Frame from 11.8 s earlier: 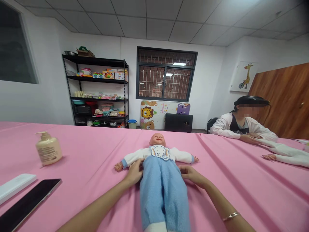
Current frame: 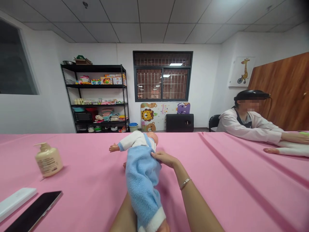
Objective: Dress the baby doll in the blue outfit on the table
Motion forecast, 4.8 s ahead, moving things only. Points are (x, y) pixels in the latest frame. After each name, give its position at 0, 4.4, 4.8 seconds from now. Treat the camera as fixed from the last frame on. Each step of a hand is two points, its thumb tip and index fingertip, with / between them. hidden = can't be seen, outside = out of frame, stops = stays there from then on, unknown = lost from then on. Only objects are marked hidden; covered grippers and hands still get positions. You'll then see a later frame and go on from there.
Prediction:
baby doll in blue and white outfit: (142, 166) (163, 170) (170, 173)
right hand: (151, 153)/(152, 161) (160, 144)/(162, 136) (177, 150)/(179, 149)

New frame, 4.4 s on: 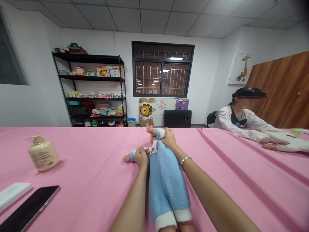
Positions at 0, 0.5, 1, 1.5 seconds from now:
baby doll in blue and white outfit: (163, 164) (170, 167) (161, 165) (160, 164)
left hand: (142, 149)/(143, 146) (137, 150)/(137, 147) (134, 150)/(133, 148) (138, 154)/(139, 149)
right hand: (161, 139)/(163, 131) (177, 145)/(179, 145) (178, 146)/(188, 146) unknown

